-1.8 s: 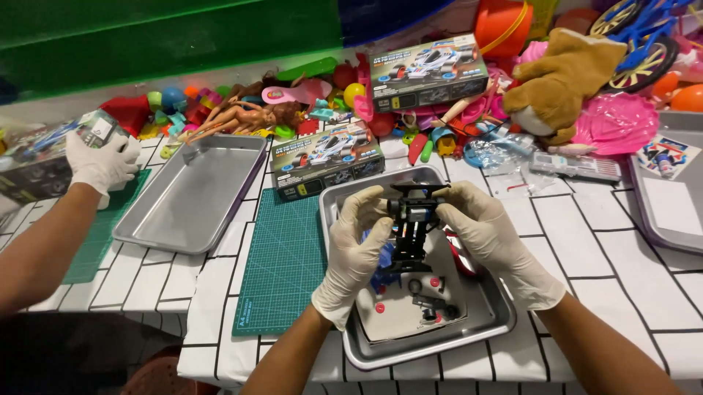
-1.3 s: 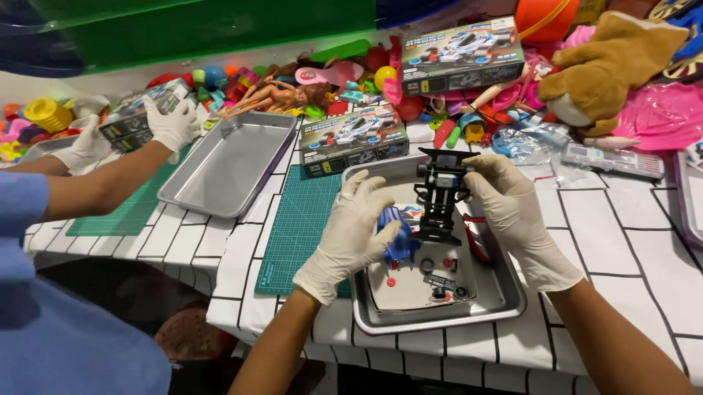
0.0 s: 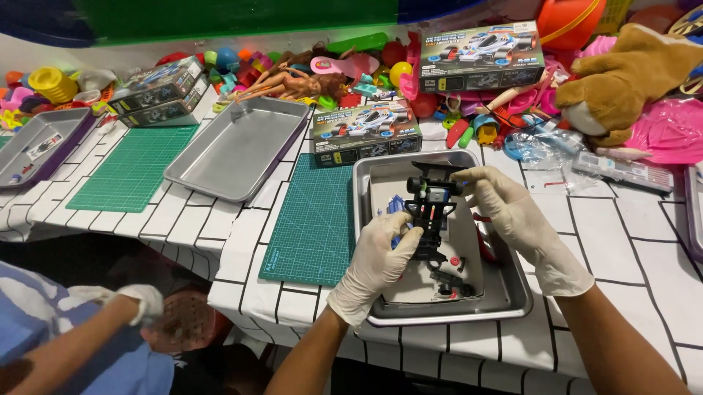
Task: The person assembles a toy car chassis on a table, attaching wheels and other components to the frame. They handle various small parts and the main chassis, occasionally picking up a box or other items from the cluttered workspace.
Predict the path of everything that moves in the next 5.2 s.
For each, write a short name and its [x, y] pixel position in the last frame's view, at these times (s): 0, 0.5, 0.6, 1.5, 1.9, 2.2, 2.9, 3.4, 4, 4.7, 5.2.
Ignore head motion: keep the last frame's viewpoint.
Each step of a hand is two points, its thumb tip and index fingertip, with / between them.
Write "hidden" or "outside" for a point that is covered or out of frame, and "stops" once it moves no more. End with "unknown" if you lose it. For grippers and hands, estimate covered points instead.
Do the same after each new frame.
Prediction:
black toy car chassis: [432, 213] [435, 215] [429, 210] [428, 215] [453, 241] [454, 244] [399, 153] [410, 159] [404, 157] [399, 152] [390, 148]
left hand: [417, 229]/[415, 226] [422, 234]/[418, 230] [415, 228]/[411, 224] [396, 252]/[419, 218] [406, 264]/[436, 246] [442, 252]/[457, 231] [399, 149]/[401, 138] [410, 162]/[410, 151] [398, 161]/[399, 146] [392, 156]/[399, 146] [385, 154]/[392, 143]
right hand: [475, 183]/[458, 178] [459, 191]/[452, 172] [443, 222]/[449, 177] [475, 204]/[474, 203] [476, 192]/[485, 205] [463, 206]/[468, 213] [443, 225]/[439, 211] [442, 234]/[440, 228] [443, 217]/[436, 212] [449, 220]/[439, 218] [469, 214]/[443, 208]

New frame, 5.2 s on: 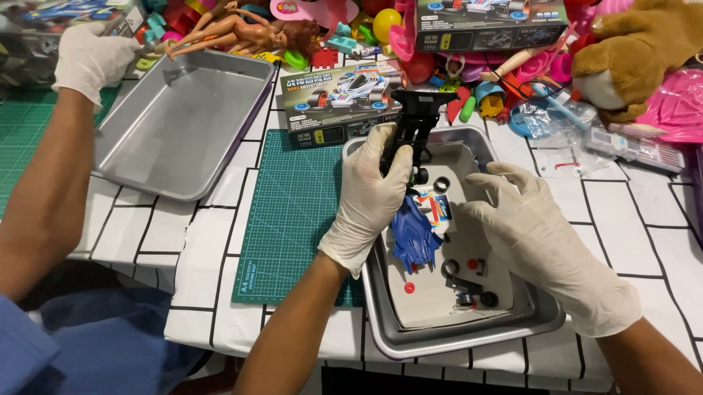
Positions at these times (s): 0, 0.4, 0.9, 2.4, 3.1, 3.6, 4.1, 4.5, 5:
black toy car chassis: [411, 138] [406, 136] [417, 139] [430, 156] [429, 155] [411, 141] [404, 137] [396, 135] [386, 126]
colorful sticker sheet: [435, 208] [435, 208] [435, 203] [426, 216] [426, 215] [423, 209] [424, 200] [418, 198] [403, 193]
left hand: [403, 146]/[413, 131] [399, 144]/[408, 126] [407, 150]/[413, 143] [417, 163]/[415, 152] [417, 162]/[414, 150] [401, 145]/[410, 143] [394, 140]/[397, 132] [386, 134]/[387, 137] [376, 131]/[378, 131]
right hand: [495, 215]/[464, 209] [476, 234]/[437, 213] [487, 225]/[452, 210] [459, 237]/[443, 212] [449, 233]/[450, 220] [465, 241]/[432, 226] [465, 237]/[430, 215] [457, 229]/[429, 204] [422, 247]/[431, 221]

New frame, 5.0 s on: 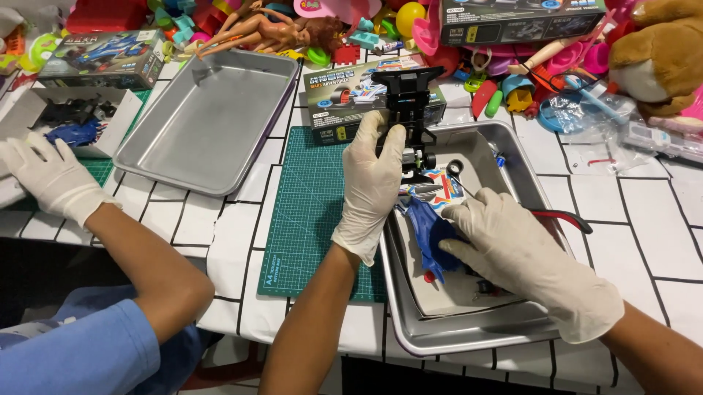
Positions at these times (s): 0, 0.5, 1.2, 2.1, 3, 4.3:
black toy car chassis: [409, 123] [387, 113] [403, 117] [420, 128] [436, 138] [446, 148]
blue toy car body shell: [433, 237] [468, 202] [456, 182] [466, 191] stops
left hand: [398, 128]/[401, 128] [377, 118]/[382, 110] [395, 124]/[395, 113] [412, 135]/[412, 124] [427, 143]/[428, 131] [457, 162]/[459, 150]
right hand: [443, 245]/[453, 218] [490, 198]/[484, 185] [493, 224]/[450, 212] [463, 251]/[461, 252] [495, 280]/[481, 284] [467, 151]/[466, 145]

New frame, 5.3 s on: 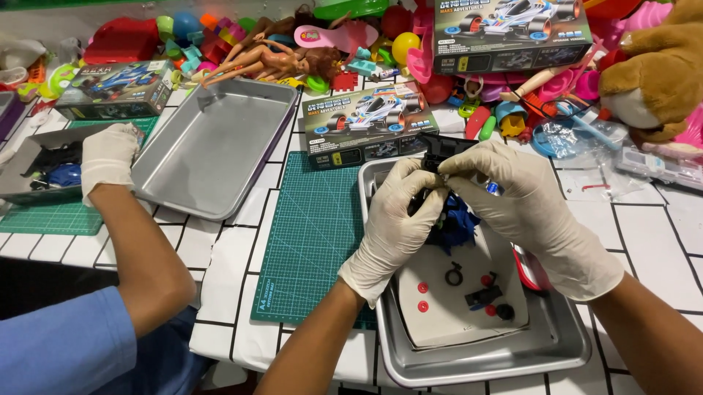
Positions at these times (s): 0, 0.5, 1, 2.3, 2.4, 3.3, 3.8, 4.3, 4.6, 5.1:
black toy car chassis: [437, 181] [433, 179] [433, 182] [440, 206] [440, 207] [437, 212] [434, 213] [434, 213] [433, 215] [429, 209]
left hand: [442, 188]/[444, 187] [440, 189]/[440, 182] [438, 186]/[436, 189] [428, 185]/[421, 166] [425, 182]/[420, 167] [423, 184]/[417, 173] [420, 182]/[414, 175] [419, 184]/[413, 175] [418, 183]/[412, 176] [417, 180]/[408, 170]
right hand: [450, 177]/[445, 168] [460, 178]/[449, 164] [454, 176]/[453, 170] [461, 169]/[438, 170] [458, 175]/[437, 173] [452, 183]/[443, 182] [451, 184]/[441, 181] [450, 189]/[435, 183] [452, 187]/[438, 185] [470, 188]/[473, 183]

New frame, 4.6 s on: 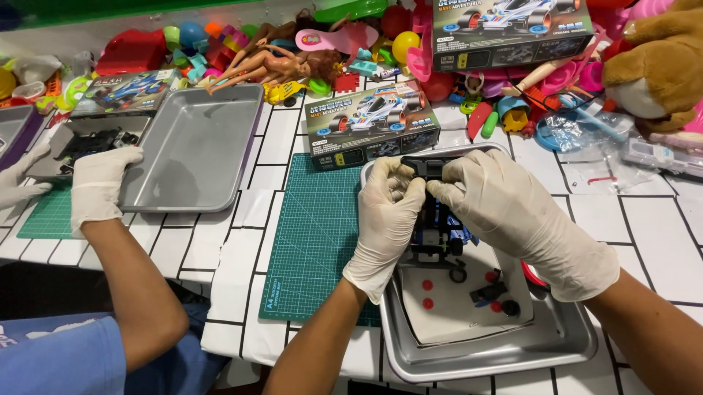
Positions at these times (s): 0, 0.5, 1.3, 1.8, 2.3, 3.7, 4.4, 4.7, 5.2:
black toy car chassis: [433, 213] [429, 208] [417, 195] [417, 195] [415, 194] [436, 208] stops
tiny black plastic part: [456, 262] [456, 262] [455, 260] [454, 259] [450, 252] [440, 182] [439, 180] [437, 182] hidden
left hand: [417, 182]/[411, 175] [416, 179]/[408, 169] [404, 170]/[397, 163] [403, 171]/[395, 163] [403, 169]/[396, 163] [423, 181]/[416, 174] [424, 181]/[415, 173] [423, 181]/[416, 174] [420, 178]/[410, 169]
right hand: [451, 185]/[437, 183] [467, 185]/[469, 180] [459, 293]/[441, 303] [464, 268]/[468, 265] [473, 251]/[469, 260] [449, 181]/[446, 173] [448, 175]/[450, 171] [446, 182]/[443, 175] [460, 180]/[489, 154]

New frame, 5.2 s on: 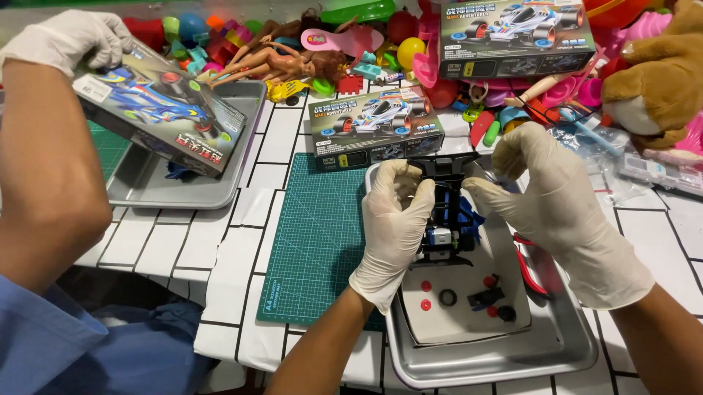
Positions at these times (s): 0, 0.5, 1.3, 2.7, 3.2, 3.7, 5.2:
black toy car chassis: [444, 208] [448, 211] [448, 211] [449, 211] [452, 213] [452, 213] [427, 196]
left hand: [429, 182]/[419, 173] [437, 187]/[428, 182] [436, 186]/[429, 181] [438, 187]/[433, 189] [441, 190]/[438, 191] [439, 190]/[436, 190] [412, 172]/[407, 176]
right hand: [469, 186]/[500, 161] [461, 192]/[458, 134] [460, 200]/[450, 147] [458, 197]/[447, 148] [461, 192]/[449, 151] [465, 195]/[455, 151] [464, 287]/[469, 296]

